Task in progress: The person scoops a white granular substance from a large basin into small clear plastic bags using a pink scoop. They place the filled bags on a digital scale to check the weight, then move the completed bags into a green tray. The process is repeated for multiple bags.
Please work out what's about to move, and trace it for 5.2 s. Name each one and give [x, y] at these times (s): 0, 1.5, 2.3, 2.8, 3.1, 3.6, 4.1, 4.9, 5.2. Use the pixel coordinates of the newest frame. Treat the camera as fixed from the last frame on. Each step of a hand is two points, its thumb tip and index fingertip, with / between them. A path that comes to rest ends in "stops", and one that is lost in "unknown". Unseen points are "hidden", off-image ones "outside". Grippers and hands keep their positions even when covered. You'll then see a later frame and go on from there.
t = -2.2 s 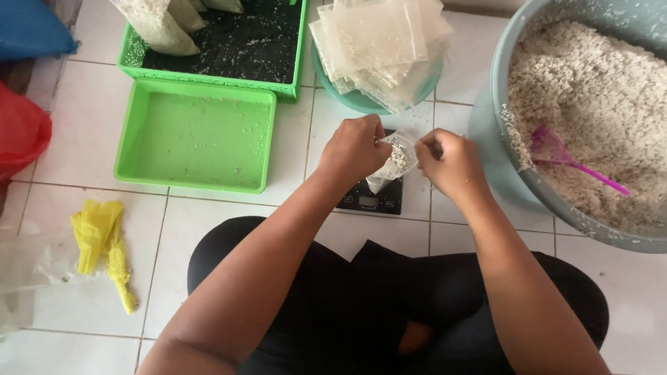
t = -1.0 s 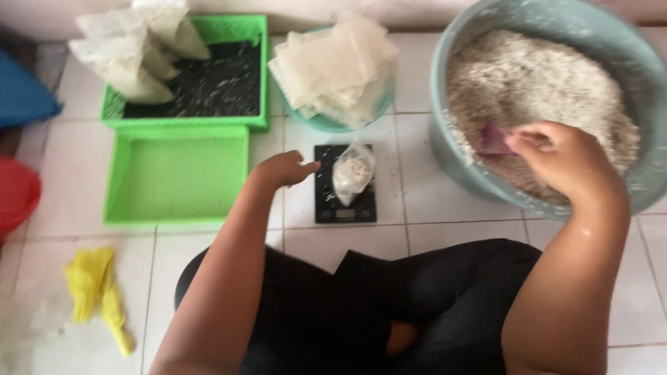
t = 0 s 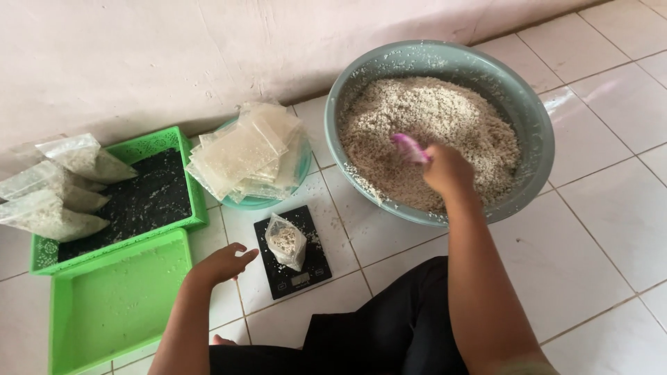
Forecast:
pink plastic scoop: [415, 151] [330, 191] [287, 226] [303, 207] [403, 158] [407, 159] [422, 143] [425, 153] [426, 151]
left hand: [257, 252]/[243, 253] [269, 228]/[254, 235] [276, 232]/[264, 234] [237, 212]/[233, 227] [247, 247]/[233, 271] [249, 246]/[236, 271] [252, 248]/[231, 280] [253, 249]/[237, 257] [253, 250]/[239, 257]
right hand: [428, 167]/[426, 163] [352, 198]/[351, 201] [308, 240]/[311, 243] [329, 216]/[327, 215] [424, 160]/[425, 171] [422, 163]/[425, 164] [434, 156]/[434, 155] [441, 165]/[441, 162] [442, 163]/[441, 160]

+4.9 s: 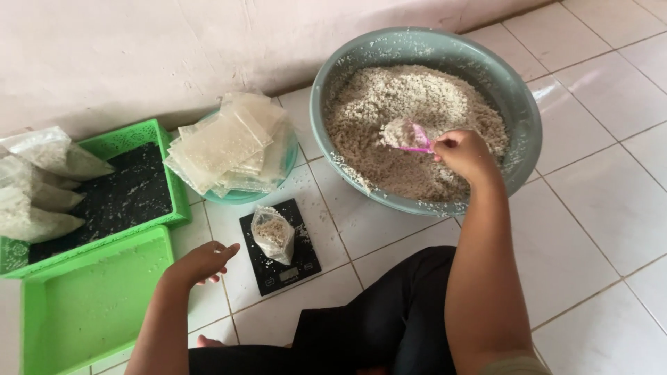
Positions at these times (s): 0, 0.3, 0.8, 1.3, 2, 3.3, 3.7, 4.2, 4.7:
pink plastic scoop: [415, 141] [415, 138] [359, 154] [293, 210] [282, 221] [288, 220] [325, 185] [437, 135] [421, 119]
left hand: [239, 245]/[223, 253] [239, 245]/[225, 252] [237, 220]/[230, 231] [257, 223]/[249, 227] [258, 223]/[252, 222] [252, 219]/[251, 211] [245, 214]/[240, 215] [237, 218]/[227, 194] [225, 213]/[218, 203]
right hand: [431, 153]/[431, 150] [432, 151]/[431, 148] [385, 156]/[387, 169] [317, 210]/[318, 210] [307, 225]/[317, 235] [315, 218]/[328, 232] [353, 181]/[356, 195] [452, 147]/[445, 146] [445, 136]/[440, 128]

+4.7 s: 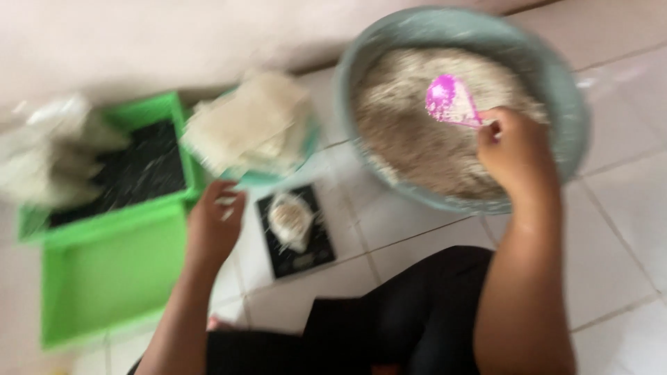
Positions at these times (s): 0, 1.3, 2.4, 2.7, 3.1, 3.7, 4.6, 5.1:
pink plastic scoop: [459, 107] [275, 226] [300, 198] [300, 199] [422, 131] [443, 150] [412, 167] [412, 167]
left hand: [242, 196]/[235, 185] [272, 209]/[269, 221] [258, 208]/[258, 198] [260, 207]/[256, 198] [251, 215]/[245, 220] [254, 234]/[240, 231] [268, 230]/[274, 187] [280, 228]/[278, 213]
right hand: [484, 127]/[479, 119] [321, 217]/[333, 230] [350, 189]/[347, 184] [351, 188]/[347, 185] [470, 139]/[458, 146] [455, 161]/[453, 160] [301, 236]/[307, 218] [301, 231]/[297, 211]

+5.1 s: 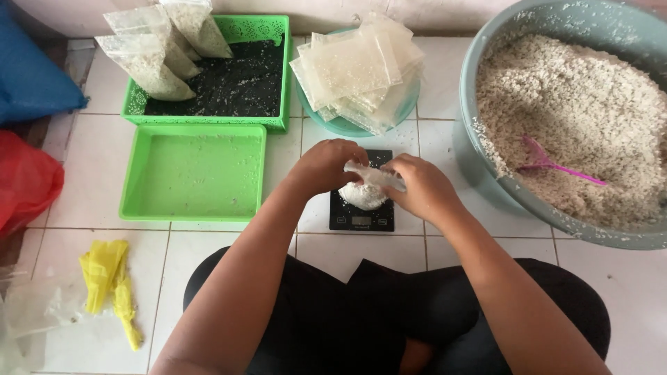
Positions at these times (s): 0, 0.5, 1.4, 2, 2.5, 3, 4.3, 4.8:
clear zip bag of white grains: [366, 187] [366, 190] [369, 187] [368, 191] [375, 190] [294, 122] [142, 97] [142, 97]
left hand: [359, 182]/[364, 167] [364, 180]/[364, 172] [351, 175]/[351, 168] [363, 183]/[365, 170] [369, 178]/[366, 175] [269, 94]/[264, 93] [217, 65]/[194, 38] [348, 104]/[344, 34]
right hand: [385, 191]/[386, 172] [385, 184]/[383, 178] [400, 183]/[397, 177] [385, 182]/[384, 177] [381, 183]/[384, 174] [407, 177]/[418, 167] [403, 191]/[413, 176] [405, 189]/[416, 175]

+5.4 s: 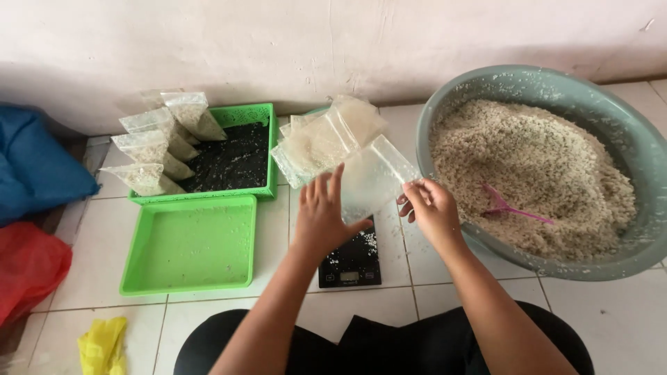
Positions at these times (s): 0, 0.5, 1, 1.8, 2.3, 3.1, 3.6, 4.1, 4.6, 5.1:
pink plastic scoop: [508, 208] [508, 208] [508, 208] [512, 195] [526, 200] [500, 216] [500, 197] [601, 173] [537, 178] [500, 204]
clear plastic zip bag: [373, 178] [355, 190] [381, 201] [401, 205] [390, 209] [390, 212] [392, 212] [395, 212] [400, 220] [409, 217]
left hand: [376, 224]/[341, 163] [388, 220]/[332, 156] [398, 227]/[373, 173] [422, 214]/[399, 170] [417, 208]/[388, 176] [417, 209]/[385, 175] [420, 211]/[388, 176] [420, 216]/[392, 176] [422, 234]/[402, 184] [426, 235]/[409, 182]
right hand: [409, 184]/[406, 193] [378, 210]/[381, 211] [536, 203]/[553, 201] [539, 226]/[529, 212] [559, 226]/[550, 212] [533, 227]/[528, 225] [527, 216]/[523, 213] [596, 198]/[604, 201] [547, 199]/[547, 196] [506, 222]/[513, 218]

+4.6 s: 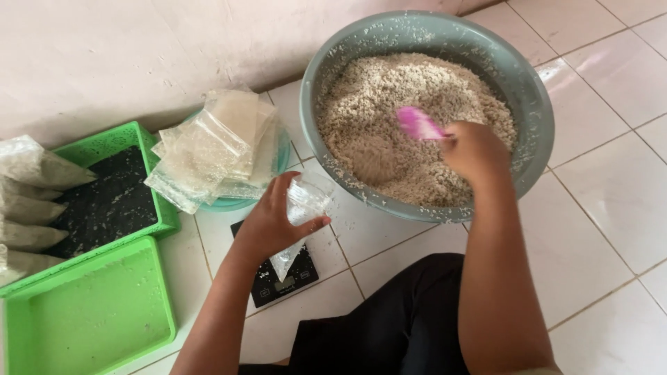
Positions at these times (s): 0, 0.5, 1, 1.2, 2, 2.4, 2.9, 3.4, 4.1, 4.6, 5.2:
pink plastic scoop: [427, 127] [402, 163] [412, 169] [412, 169] [408, 163] [402, 166] [414, 157] [400, 161] [378, 186] [337, 182] [347, 175]
clear plastic zip bag: [299, 219] [308, 211] [319, 202] [316, 201] [316, 201] [318, 204] [319, 206] [324, 216] [335, 216] [331, 199] [328, 191]
left hand: [328, 223]/[296, 175] [333, 223]/[301, 171] [344, 221]/[306, 170] [345, 225]/[301, 162] [332, 221]/[304, 169] [335, 231]/[305, 173] [336, 227]/[308, 175] [342, 236]/[319, 184] [345, 242]/[325, 184] [349, 223]/[311, 173] [347, 211]/[303, 166]
right hand: [441, 146]/[442, 142] [412, 179]/[419, 172] [343, 195]/[337, 183] [341, 198]/[340, 198] [421, 174]/[426, 178] [414, 169]/[419, 179] [440, 160]/[439, 175] [427, 162]/[430, 172] [405, 180]/[404, 185] [367, 193]/[371, 206] [384, 180]/[382, 184]

